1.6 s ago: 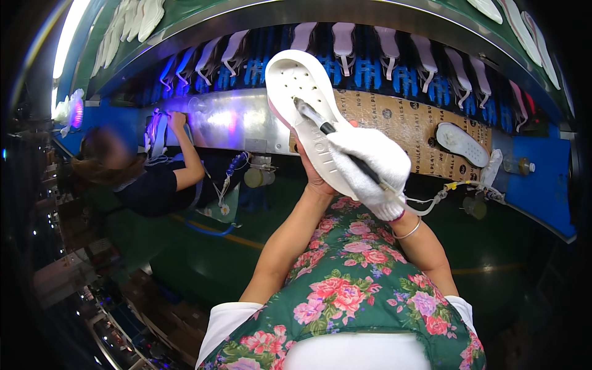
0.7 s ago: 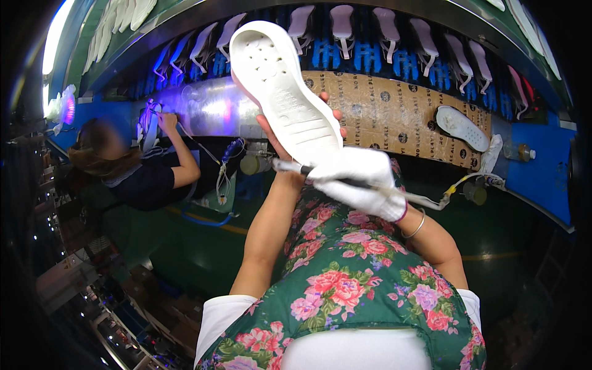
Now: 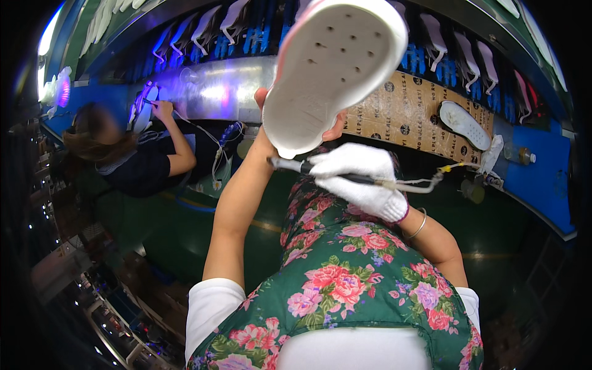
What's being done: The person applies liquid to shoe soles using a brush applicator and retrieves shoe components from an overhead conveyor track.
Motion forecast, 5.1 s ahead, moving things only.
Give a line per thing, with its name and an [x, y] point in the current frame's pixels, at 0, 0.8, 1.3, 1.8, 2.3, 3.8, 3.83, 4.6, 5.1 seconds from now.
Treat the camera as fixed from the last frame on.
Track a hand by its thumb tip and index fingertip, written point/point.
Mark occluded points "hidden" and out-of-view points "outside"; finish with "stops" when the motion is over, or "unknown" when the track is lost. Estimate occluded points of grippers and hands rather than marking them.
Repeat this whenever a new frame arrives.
brush applicator with tube: [331, 173] [333, 154] [377, 107] [424, 142] [384, 138] [371, 106] [374, 105] [316, 117] [336, 87]
white shoe sole with pink trim: [324, 79] [342, 87] [330, 113] [342, 27] hidden hidden hidden hidden hidden
white shoe sole with pink trim: hidden hidden hidden hidden hidden outside outside [303, 148] [309, 115]
left hand: [246, 94]/[337, 95] [278, 69]/[343, 75] [291, 109]/[342, 110] [265, 77]/[360, 40] outside outside outside [275, 120]/[323, 119] [269, 105]/[332, 91]
right hand: [324, 180]/[319, 173] [332, 163]/[327, 150] [371, 110]/[369, 96] [433, 149]/[434, 139] [388, 137]/[389, 129] [379, 108]/[380, 100] [384, 106]/[384, 98] [319, 128]/[319, 116] [335, 105]/[336, 85]

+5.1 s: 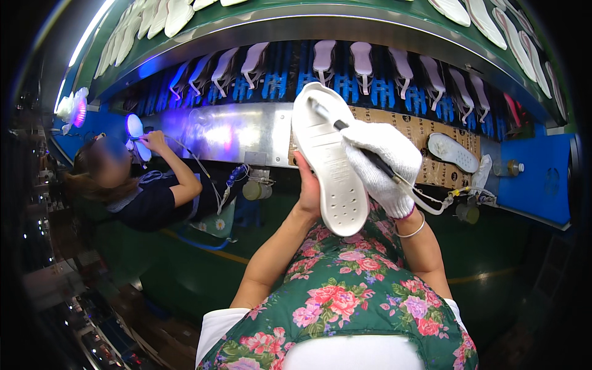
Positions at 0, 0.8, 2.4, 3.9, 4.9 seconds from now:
brush applicator with tube: [352, 137] [342, 150] [321, 205] [320, 190] [349, 169]
white shoe sole with pink trim: [328, 159] [311, 154] [322, 118] [328, 143] [321, 151]
left hand: [290, 150]/[341, 137] [266, 145]/[318, 126] [286, 99]/[340, 121] [355, 119]/[337, 133] [271, 147]/[311, 133]
right hand: [350, 151]/[352, 135] [339, 169]/[337, 149] [318, 214]/[307, 206] [324, 200]/[316, 193] [346, 178]/[343, 167]

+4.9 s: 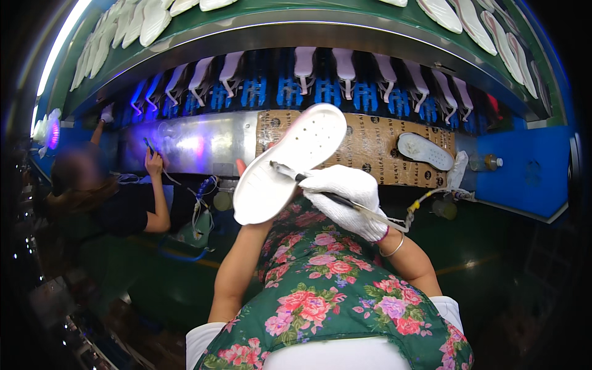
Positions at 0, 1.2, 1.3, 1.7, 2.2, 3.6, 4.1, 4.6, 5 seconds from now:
brush applicator with tube: [316, 185] [307, 161] [300, 166] [304, 169] [300, 177] [305, 203] [298, 208] [313, 191] [360, 139]
white shoe sole with pink trim: [289, 164] [300, 140] [296, 138] [287, 136] [279, 130] [326, 131] [335, 133] [307, 127] [314, 150]
left hand: [240, 162]/[279, 145] [279, 164]/[325, 144] [278, 164]/[323, 143] [258, 155]/[312, 134] [245, 152]/[304, 128] [265, 116]/[327, 123] [269, 116]/[332, 123] [266, 121]/[314, 119] [285, 143]/[325, 141]
right hand: [313, 193]/[310, 183] [308, 174]/[309, 158] [305, 176]/[304, 161] [305, 184]/[300, 168] [304, 189]/[299, 178] [306, 217]/[298, 207] [303, 216]/[298, 207] [320, 194]/[315, 186] [351, 137]/[348, 126]

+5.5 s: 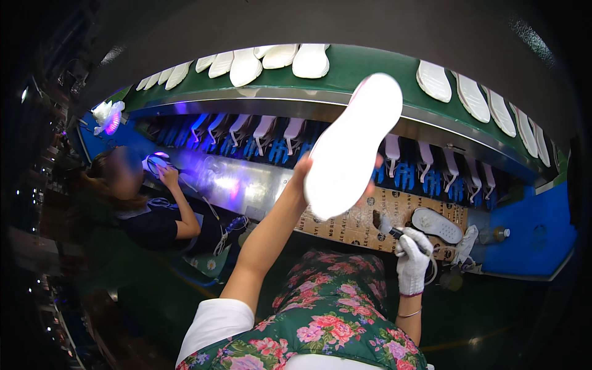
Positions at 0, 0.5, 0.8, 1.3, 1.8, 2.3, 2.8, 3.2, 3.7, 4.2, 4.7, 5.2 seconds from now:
brush applicator with tube: [400, 235] [382, 238] [370, 230] [390, 216] [332, 230] [330, 213] [319, 227] [305, 243] [305, 254] [307, 253] [305, 264] [312, 266]
white shoe sole with pink trim: [352, 148] [372, 64] stops
white shoe sole with pink trim: [311, 61] [311, 61] [306, 62] [268, 205] [316, 252] [311, 234] [303, 238] [293, 226] [281, 212] [287, 200] [295, 200] [326, 214]
left hand: [303, 150]/[372, 137] [382, 113]/[387, 103] [310, 83]/[307, 74] [225, 165]/[230, 156] [288, 232]/[332, 238] [284, 224]/[337, 226] [276, 223]/[324, 226] [260, 214]/[308, 207] [254, 208]/[312, 219] [255, 194]/[304, 195] [267, 186]/[318, 196] [311, 183]/[345, 205]
right hand: [403, 236]/[404, 229] [387, 237]/[389, 231] [376, 230]/[377, 224] [397, 217]/[397, 208] [332, 235]/[334, 227] [327, 222]/[324, 212] [322, 238]/[317, 228] [308, 257]/[300, 246] [306, 262]/[300, 253] [304, 261]/[299, 255] [306, 270]/[300, 262] [314, 273]/[306, 267]

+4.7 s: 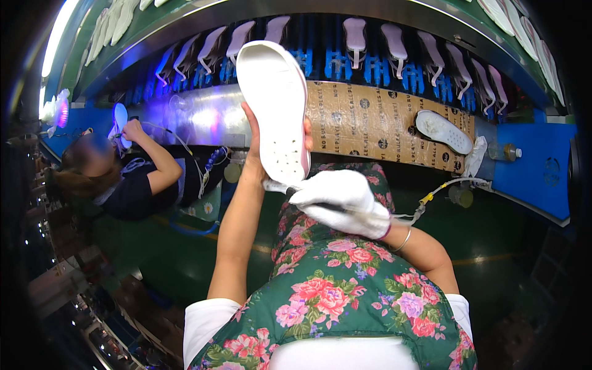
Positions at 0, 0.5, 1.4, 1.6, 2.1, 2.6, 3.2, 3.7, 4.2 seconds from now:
brush applicator with tube: [305, 196] [315, 196] [323, 180] [323, 171] [351, 136] [343, 166] [349, 152] [336, 137] [335, 146]
white shoe sole with pink trim: [276, 113] [326, 121] [327, 135] [327, 128] [323, 135] [314, 144] [311, 135] [328, 139] [314, 130]
left hand: [238, 104]/[306, 103] [294, 87]/[343, 110] [346, 111]/[331, 121] [339, 99]/[332, 117] [312, 124]/[337, 121] [270, 138]/[306, 125] [278, 136]/[322, 117] [304, 146]/[339, 130] [295, 134]/[328, 117]
right hand: [307, 203]/[298, 195] [318, 205]/[307, 199] [327, 191]/[317, 184] [328, 186]/[318, 180] [349, 141]/[347, 128] [336, 172]/[334, 162] [347, 162]/[346, 149] [335, 154]/[327, 131] [333, 154]/[333, 136]

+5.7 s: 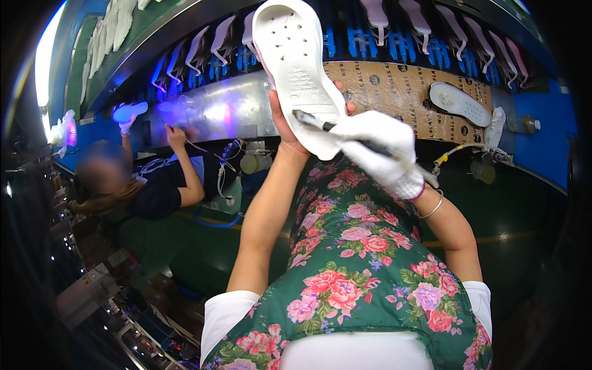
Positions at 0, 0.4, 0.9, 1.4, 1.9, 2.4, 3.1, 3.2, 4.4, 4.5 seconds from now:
brush applicator with tube: [344, 134] [331, 161] [327, 164] [328, 173] [337, 161] [368, 92] [368, 133] [372, 130] [415, 108] [418, 114]
white shoe sole with pink trim: [298, 79] [313, 77] [351, 85] [351, 83] [318, 89] [326, 121] [279, 118] [279, 116] [226, 114] [226, 114]
left hand: [261, 93]/[316, 67] [255, 81]/[334, 68] [290, 68]/[355, 72] [288, 65]/[354, 72] [276, 81]/[335, 86] [295, 116]/[340, 114] [260, 118]/[286, 109] [259, 117]/[284, 108] [234, 9]/outside outside
right hand: [343, 148]/[338, 136] [334, 172]/[326, 165] [334, 183]/[322, 174] [333, 180]/[325, 167] [336, 162]/[330, 155] [360, 96]/[356, 85] [379, 129]/[377, 121] [382, 127]/[381, 118] [425, 110]/[426, 103] [429, 118]/[429, 110]

